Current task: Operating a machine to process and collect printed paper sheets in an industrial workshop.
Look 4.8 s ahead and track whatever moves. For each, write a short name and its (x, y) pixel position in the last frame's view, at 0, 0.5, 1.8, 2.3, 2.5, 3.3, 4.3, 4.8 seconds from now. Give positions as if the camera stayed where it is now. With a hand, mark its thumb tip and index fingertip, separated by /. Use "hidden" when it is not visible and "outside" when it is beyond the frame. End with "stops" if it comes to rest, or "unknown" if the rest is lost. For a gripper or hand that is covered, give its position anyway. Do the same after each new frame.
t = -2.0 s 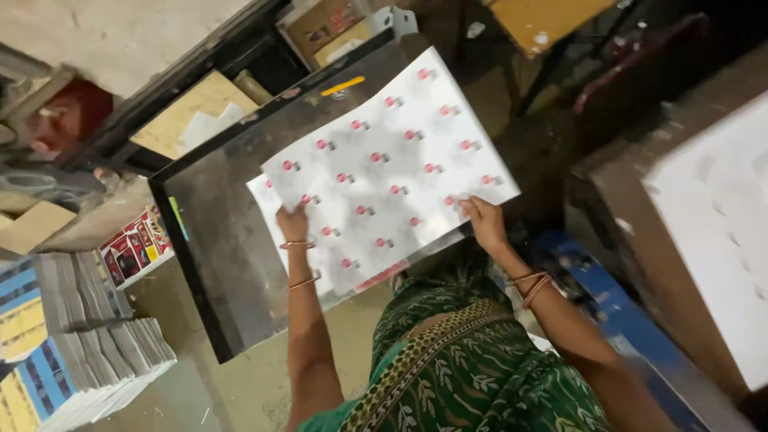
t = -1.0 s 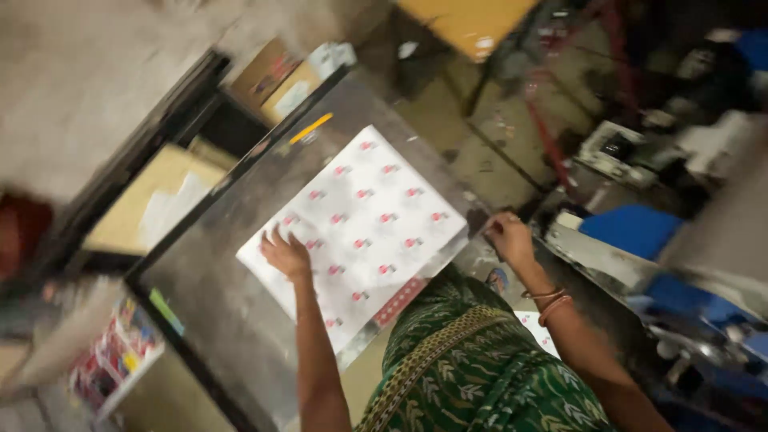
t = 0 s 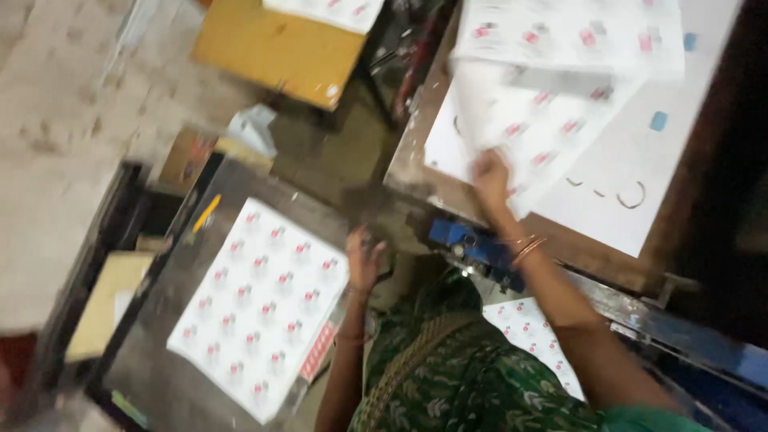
white sheet printed with red logos: (538, 126) (258, 301) (253, 303) (253, 303) (253, 303) (253, 303) hidden hidden
white sheet printed with red logos: (570, 30) hidden hidden (632, 78) (489, 162) (512, 232) (257, 301) (257, 301)
white sheet printed with red logos: hidden hidden hidden hidden (555, 65) hidden hidden (736, 81)
left hand: (379, 245)/(363, 227) (224, 346)/(216, 345) (314, 250)/(304, 239) (373, 238)/(364, 222) (385, 223)/(381, 207) (375, 264)/(366, 236) unknown
right hand: (478, 170)/(481, 163) (342, 302)/(327, 287) (535, 212)/(532, 213) (563, 145)/(589, 131) (424, 216)/(437, 198) (346, 256)/(350, 243) (530, 291)/(530, 316) (647, 132)/(706, 162)

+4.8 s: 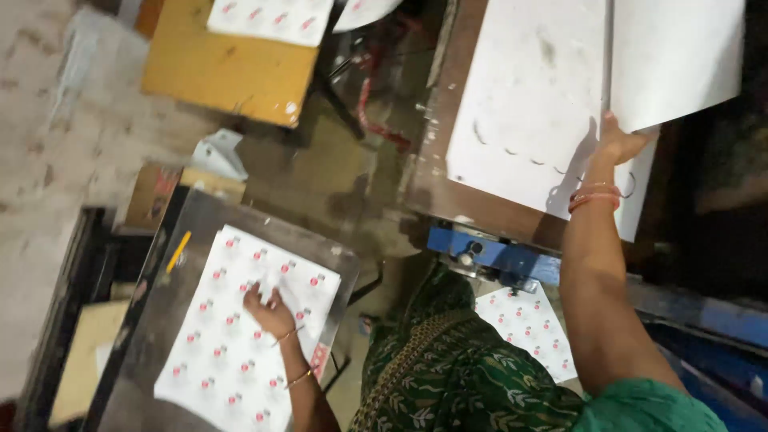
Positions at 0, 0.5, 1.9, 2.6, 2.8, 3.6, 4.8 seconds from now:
white sheet printed with red logos: (672, 60) (340, 226) (252, 331) (252, 331) (252, 331) hidden hidden
white sheet printed with red logos: hidden (420, 143) hidden (612, 51) (423, 159) (260, 338) (252, 325)
white sheet printed with red logos: hidden hidden hidden (510, 20) (510, 20) hidden outside
left hand: (276, 290)/(256, 283) (307, 294)/(299, 289) (291, 287)/(276, 279) (343, 259)/(331, 248) (371, 246)/(348, 234) (207, 387)/(179, 393) (338, 244)/(322, 232)
right hand: (601, 117)/(659, 137) (326, 341)/(301, 316) (415, 253)/(413, 251) (550, 111)/(558, 113) (384, 237)/(373, 224) (377, 290)/(350, 252) (683, 109)/outside

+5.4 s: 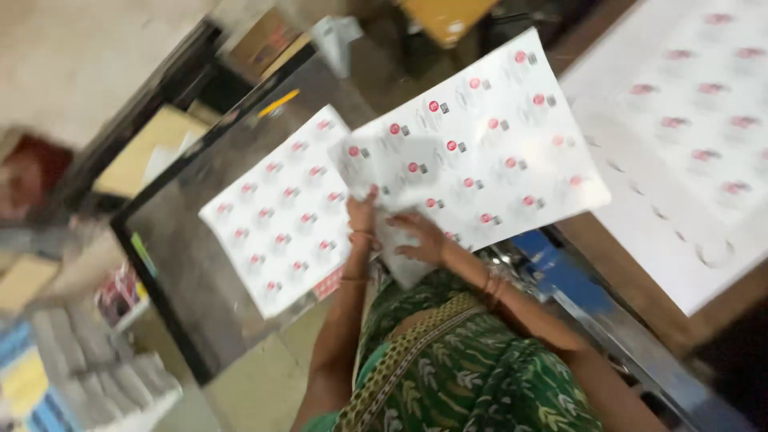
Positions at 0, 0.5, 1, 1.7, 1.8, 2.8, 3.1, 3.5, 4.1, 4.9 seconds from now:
white sheet printed with red logos: (468, 156) (318, 216) (328, 215) (321, 211) (321, 211) hidden hidden hidden hidden hidden
white sheet printed with red logos: (702, 108) (702, 108) (702, 108) (702, 108) (702, 108) (301, 221) (308, 224) (328, 220) (304, 204) (304, 204)
left hand: (375, 192)/(371, 190) (234, 241)/(223, 234) (236, 214)/(232, 204) (367, 181)/(362, 168) (374, 181)/(368, 167) (239, 252)/(237, 246) (231, 241)/(208, 240) (246, 212)/(241, 203) (390, 183)/(387, 166) (410, 193)/(411, 197)
right hand: (400, 243)/(393, 220) (387, 250)/(379, 219) (414, 230)/(418, 197) outside outside (379, 252)/(375, 237) (399, 250)/(396, 204) (421, 242)/(428, 207) outside/(730, 269) (418, 227)/(420, 198)

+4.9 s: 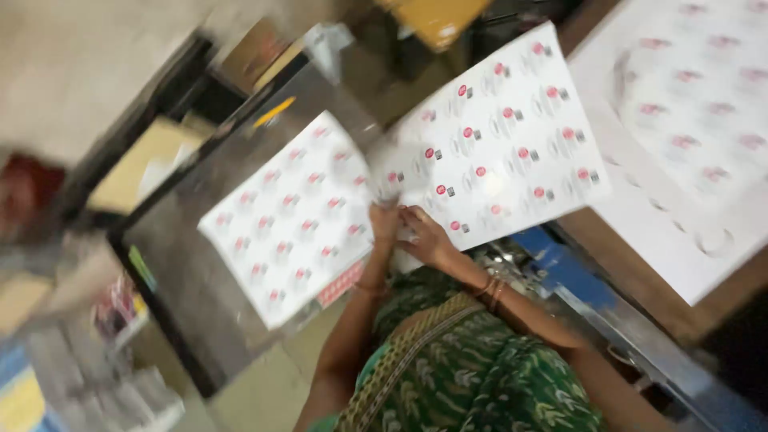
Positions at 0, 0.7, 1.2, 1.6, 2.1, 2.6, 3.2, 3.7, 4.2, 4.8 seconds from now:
white sheet printed with red logos: (492, 150) (305, 243) (314, 226) (314, 226) (314, 226) (314, 226) hidden hidden hidden hidden
white sheet printed with red logos: (698, 102) hidden hidden hidden outside (398, 152) (329, 232) stops
white sheet printed with red logos: hidden hidden hidden hidden outside outside outside outside outside (648, 175)
left hand: (399, 201)/(400, 205) (237, 255)/(207, 254) (259, 227)/(241, 220) (402, 204)/(395, 188) (430, 207)/(430, 192) (321, 208)/(313, 212) (239, 242)/(216, 234) (259, 223)/(241, 216) (393, 190)/(388, 177) (443, 225)/(432, 204)
right hand: (409, 233)/(408, 204) (419, 255)/(412, 207) (437, 247)/(442, 217) (635, 224)/(617, 225) (696, 158)/(739, 150) (445, 224)/(444, 210) (431, 249)/(424, 196) (421, 236)/(423, 204) outside (565, 183)/(560, 187)

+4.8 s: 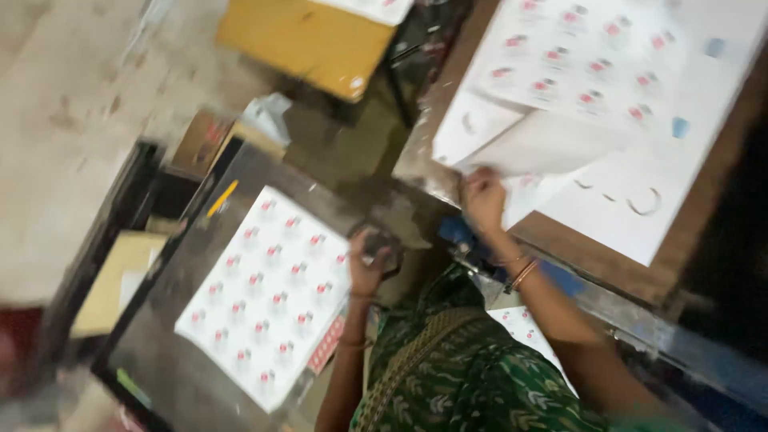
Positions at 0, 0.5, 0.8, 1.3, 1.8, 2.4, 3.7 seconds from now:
white sheet printed with red logos: (540, 156) (272, 290) (275, 299) (280, 289) (259, 284) (259, 284) hidden
white sheet printed with red logos: (582, 58) (582, 58) (582, 58) (582, 58) (582, 58) (454, 150) (291, 285)
left hand: (381, 247)/(366, 230) (236, 332)/(234, 334) (213, 335)/(189, 340) (222, 296)/(205, 294) (334, 230)/(324, 219) (382, 207)/(378, 201) (219, 294)/(205, 292)
right hand: (478, 180)/(476, 184) (345, 297)/(332, 277) (375, 291)/(351, 248) (385, 272)/(379, 238) (594, 207)/(633, 182) (398, 218)/(415, 184) (386, 271)/(384, 239)

